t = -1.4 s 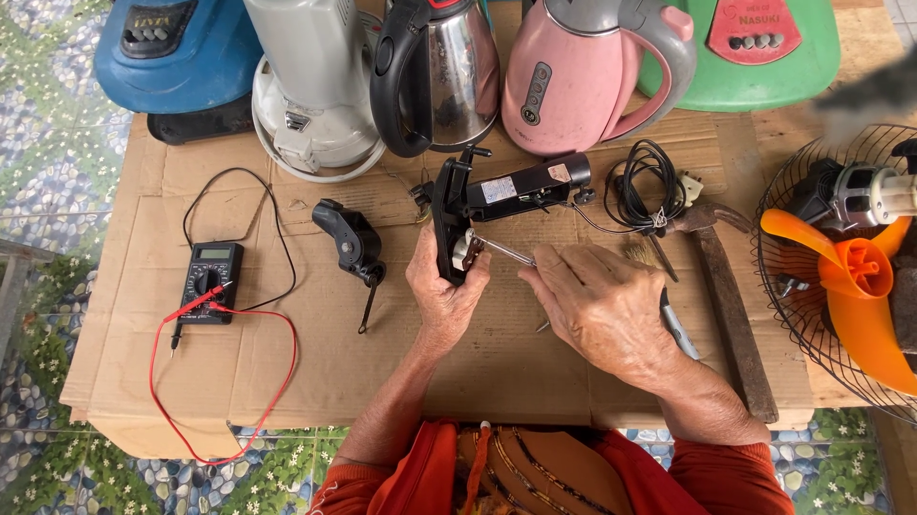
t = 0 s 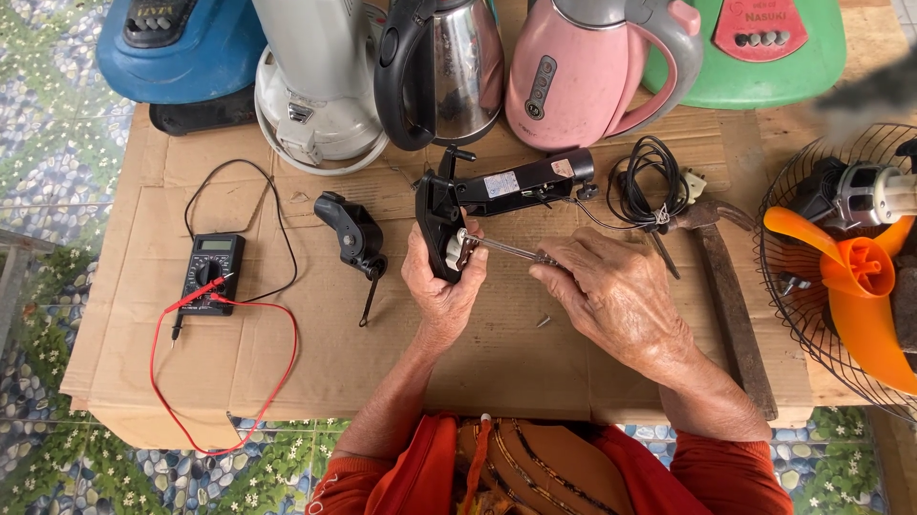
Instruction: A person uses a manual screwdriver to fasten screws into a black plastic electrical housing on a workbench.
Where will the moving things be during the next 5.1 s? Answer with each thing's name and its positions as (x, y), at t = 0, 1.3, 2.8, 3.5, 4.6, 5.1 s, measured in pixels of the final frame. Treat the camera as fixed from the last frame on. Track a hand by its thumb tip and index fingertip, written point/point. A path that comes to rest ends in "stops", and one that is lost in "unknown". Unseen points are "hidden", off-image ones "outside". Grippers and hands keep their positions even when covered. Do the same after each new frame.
right hand: (531, 263)/(536, 249) (559, 253)/(552, 240) (539, 273)/(538, 256) (548, 275)/(567, 267) (549, 256)/(555, 255) (548, 260)/(541, 246)

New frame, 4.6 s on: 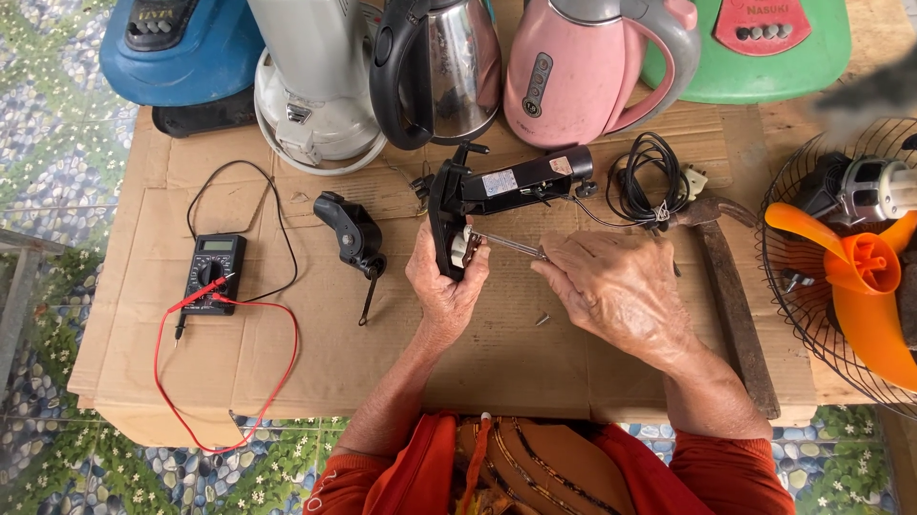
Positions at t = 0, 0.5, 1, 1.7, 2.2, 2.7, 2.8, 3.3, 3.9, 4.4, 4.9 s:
black plastic housing with rotary switch: (450, 219) (448, 218) (447, 217) (486, 225) (485, 224) (485, 223) (482, 218) (456, 212) (458, 212) (457, 182) (475, 148)
clear-handled screwdriver: (536, 252) (540, 249) (544, 246) (567, 251) (567, 251) (567, 250) (567, 250) (541, 251) (545, 245) (540, 244) (563, 218)
left hand: (486, 242)/(450, 210) (488, 244)/(451, 212) (490, 250)/(464, 216) (502, 267)/(496, 219) (504, 264)/(495, 221) (507, 261)/(495, 221) (509, 261)/(492, 222) (492, 242)/(457, 202) (488, 242)/(461, 208) (486, 224)/(461, 182) (499, 193)/(476, 142)
right hand: (544, 254)/(551, 254) (544, 259)/(537, 245) (540, 249)/(547, 255) (569, 266)/(572, 251) (573, 259)/(578, 255) (570, 253)/(576, 246) (570, 252)/(576, 245) (554, 253)/(554, 243) (535, 264)/(547, 234) (543, 254)/(558, 233) (562, 228)/(577, 209)

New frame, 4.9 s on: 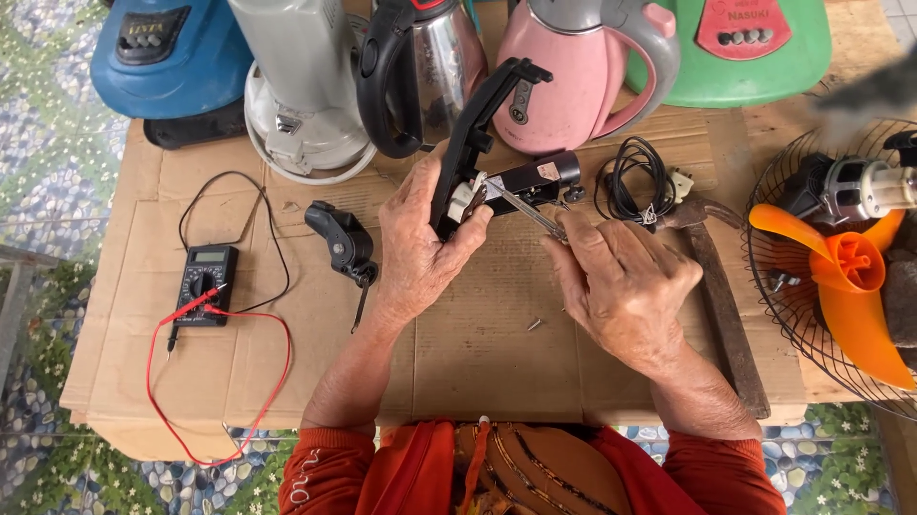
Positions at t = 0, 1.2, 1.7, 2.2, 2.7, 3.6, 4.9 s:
clear-handled screwdriver: (549, 225) (536, 232) (541, 234) (566, 239) (562, 237) (558, 234) (568, 225)
left hand: (485, 200)/(462, 151) (485, 203)/(458, 167) (490, 206)/(467, 169) (490, 218)/(469, 176) (492, 212)/(470, 161) (496, 205)/(469, 153) (501, 206)/(474, 154)
right hand: (548, 234)/(562, 215) (540, 247)/(556, 229) (547, 246)/(558, 228) (564, 260)/(585, 222) (563, 268)/(577, 241) (559, 250)/(578, 237) (571, 245)/(578, 228)

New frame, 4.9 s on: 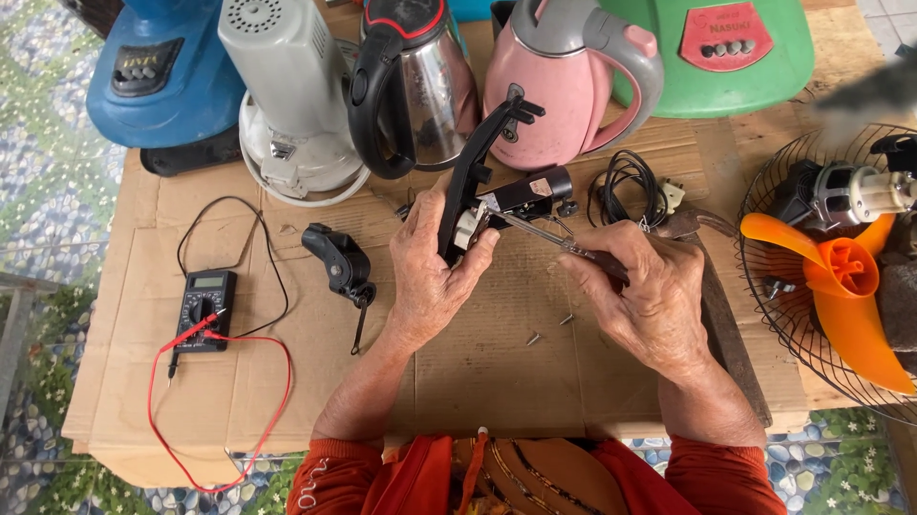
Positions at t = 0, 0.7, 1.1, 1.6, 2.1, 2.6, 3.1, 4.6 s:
right hand: (564, 262)/(569, 246) (560, 266)/(565, 250) (555, 269)/(561, 252) (557, 266)/(564, 251) (558, 265)/(566, 249) (560, 259)/(569, 244) (562, 280)/(578, 234) (555, 254)/(561, 224)

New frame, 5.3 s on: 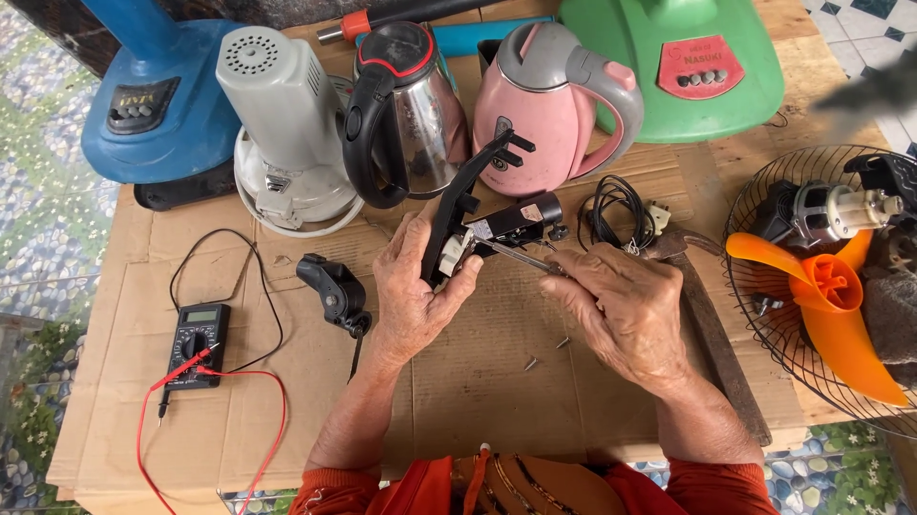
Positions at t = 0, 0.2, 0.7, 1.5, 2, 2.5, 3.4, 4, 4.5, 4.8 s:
black plastic housing with rotary switch: (453, 212) (453, 213) (469, 221) (483, 249) (468, 273) (463, 266) (446, 263) (433, 266) (440, 267) (448, 270)
clear-handled screwdriver: (545, 266) (547, 265) (579, 257) (559, 253) (572, 271) (562, 256) (536, 286) (520, 295) (520, 273) (508, 273)
left hand: (479, 250)/(455, 197) (481, 251)/(456, 201) (477, 266)/(483, 218) (466, 254)/(488, 226) (444, 270)/(500, 250) (452, 266)/(458, 255) (467, 288)/(432, 239) (456, 284)/(422, 245) (430, 278)/(430, 245) (439, 280)/(437, 244)
right hand: (534, 281)/(542, 257) (545, 273)/(546, 260) (568, 273)/(593, 250) (564, 266)/(562, 253) (581, 279)/(567, 257) (619, 254)/(571, 249) (543, 289)/(535, 273) (528, 300)/(533, 296) (522, 280)/(521, 261) (493, 296)/(498, 262)

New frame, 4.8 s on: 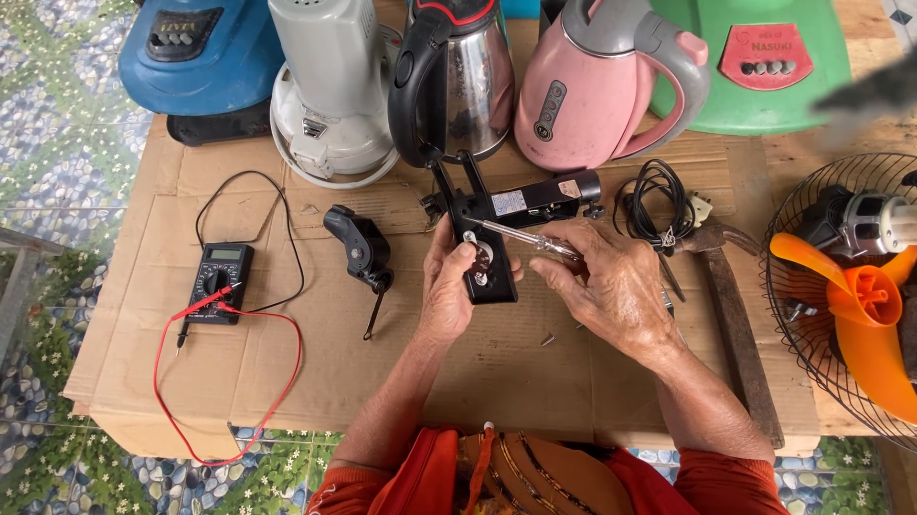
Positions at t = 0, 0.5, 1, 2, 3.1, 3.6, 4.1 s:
black plastic housing with rotary switch: (479, 235) (478, 228) (488, 224) (486, 228) (459, 233) stops
clear-handled screwdriver: (545, 243) (504, 258) (515, 243) (512, 243) (577, 259) (546, 258) (528, 270)
left hand: (470, 244)/(470, 208) (458, 247)/(464, 210) (498, 258)/(470, 203) (490, 258)/(473, 223) (457, 240)/(438, 224) (459, 241)/(443, 218) (458, 238)/(442, 214)
right hand: (526, 264)/(535, 231) (491, 279)/(511, 240) (510, 256)/(520, 232) (512, 252)/(513, 231) (583, 267)/(576, 243) (562, 264)/(555, 248) (536, 276)/(539, 259)

